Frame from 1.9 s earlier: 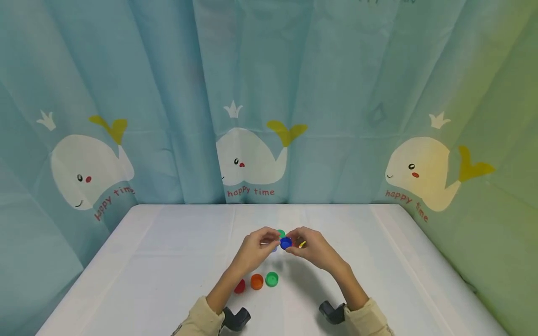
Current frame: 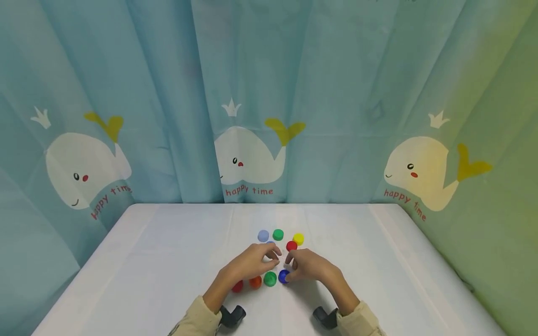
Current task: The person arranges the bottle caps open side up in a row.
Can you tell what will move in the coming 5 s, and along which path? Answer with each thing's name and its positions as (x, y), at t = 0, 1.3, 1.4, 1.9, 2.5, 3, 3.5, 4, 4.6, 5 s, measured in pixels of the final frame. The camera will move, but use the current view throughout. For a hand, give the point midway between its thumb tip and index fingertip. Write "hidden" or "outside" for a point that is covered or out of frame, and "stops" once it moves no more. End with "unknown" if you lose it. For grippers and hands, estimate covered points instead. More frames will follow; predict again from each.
plain pale blue bottle cap: (263, 235) (263, 235) (263, 235) (262, 232) (271, 226) (286, 229) (296, 237) (303, 250) (302, 267) (301, 273)
left hand: (280, 262) (258, 231) (258, 232) (259, 233) (269, 227) (283, 230) (294, 238) (296, 245) (295, 264) (296, 268)
right hand: (286, 275) (262, 234) (260, 234) (260, 235) (267, 229) (284, 233) (295, 239) (302, 253) (304, 270) (303, 276)

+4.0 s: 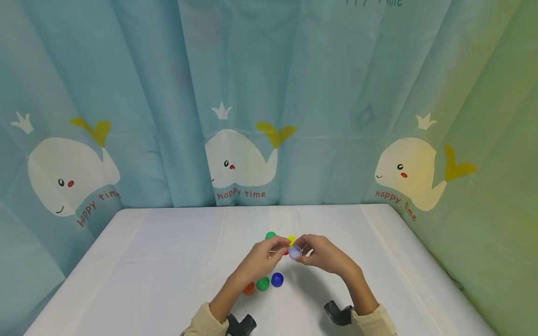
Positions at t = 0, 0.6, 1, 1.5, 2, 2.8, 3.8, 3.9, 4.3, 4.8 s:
plain pale blue bottle cap: (295, 252) (295, 269) (294, 276) stops
left hand: (288, 248) (287, 267) (289, 271) (289, 272) (289, 273) (264, 247) (255, 250) stops
right hand: (295, 256) (297, 273) (296, 279) (296, 280) (295, 281) (292, 260) (269, 250) (269, 250) (266, 251) (263, 252)

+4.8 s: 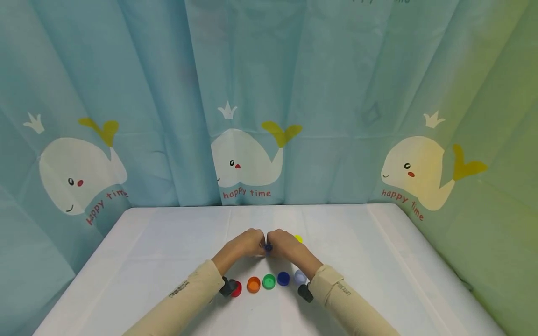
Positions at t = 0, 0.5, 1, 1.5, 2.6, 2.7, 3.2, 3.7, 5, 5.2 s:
pale blue bottle cap with dark logo: (269, 247) (274, 240) (280, 233) (286, 235) (291, 238) (291, 238) (295, 241) (301, 247) (311, 272) (311, 273)
left hand: (263, 252) (269, 244) (278, 234) (283, 235) (287, 239) (288, 239) (290, 239) (295, 245) (308, 273) (309, 276)
right hand: (268, 251) (272, 246) (281, 237) (286, 240) (290, 239) (290, 240) (293, 244) (301, 252) (317, 275) (317, 278)

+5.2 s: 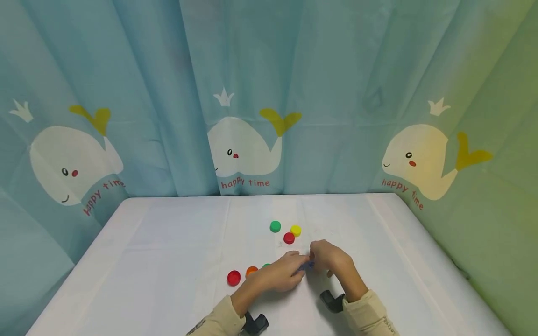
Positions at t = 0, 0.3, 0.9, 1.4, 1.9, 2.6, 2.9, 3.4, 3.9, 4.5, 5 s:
green bottle cap: (275, 226) (275, 226) (275, 226) (275, 226) (275, 226) (275, 226) (276, 223) (276, 217) (282, 214) (296, 218) (305, 225)
left hand: (308, 267) (307, 269) (297, 250) (263, 237) (268, 223) (271, 230) (273, 227) (275, 218) (280, 212) (294, 219) (301, 220)
right hand: (315, 269) (315, 269) (310, 258) (304, 232) (281, 227) (276, 231) (278, 227) (277, 220) (283, 216) (296, 222) (305, 228)

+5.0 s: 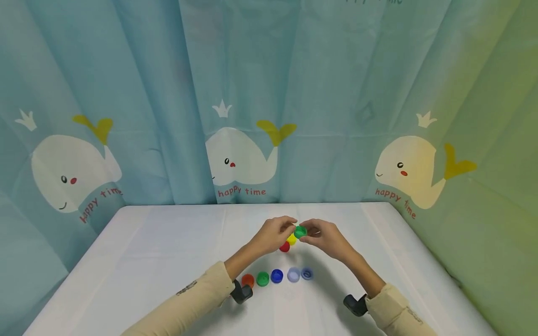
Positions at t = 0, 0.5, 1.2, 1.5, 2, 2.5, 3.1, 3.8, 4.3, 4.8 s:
green bottle cap: (300, 231) (309, 235) (322, 255) (321, 266) (322, 271) stops
left hand: (296, 226) (302, 230) (314, 257) (315, 265) (315, 270) (289, 238) (281, 243) stops
right hand: (300, 234) (308, 238) (322, 259) (322, 269) (322, 275) (313, 251) (288, 245) (284, 246) (284, 248) (281, 249)

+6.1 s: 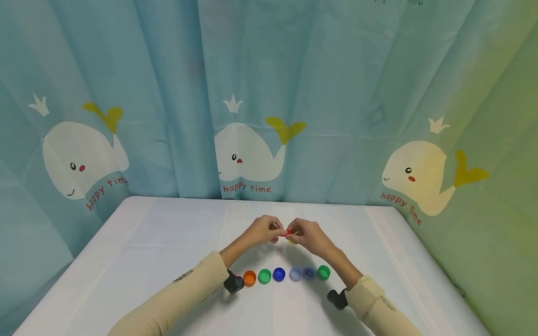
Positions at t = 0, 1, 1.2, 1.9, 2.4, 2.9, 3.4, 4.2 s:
red bottle cap: (288, 233) (312, 240) (317, 241) (331, 254) (336, 263) (337, 266) stops
left hand: (284, 234) (306, 240) (313, 244) (327, 255) (330, 267) (332, 271) (323, 254) (284, 239)
right hand: (287, 236) (311, 243) (316, 244) (332, 258) (337, 268) (337, 270) (335, 271) (318, 243)

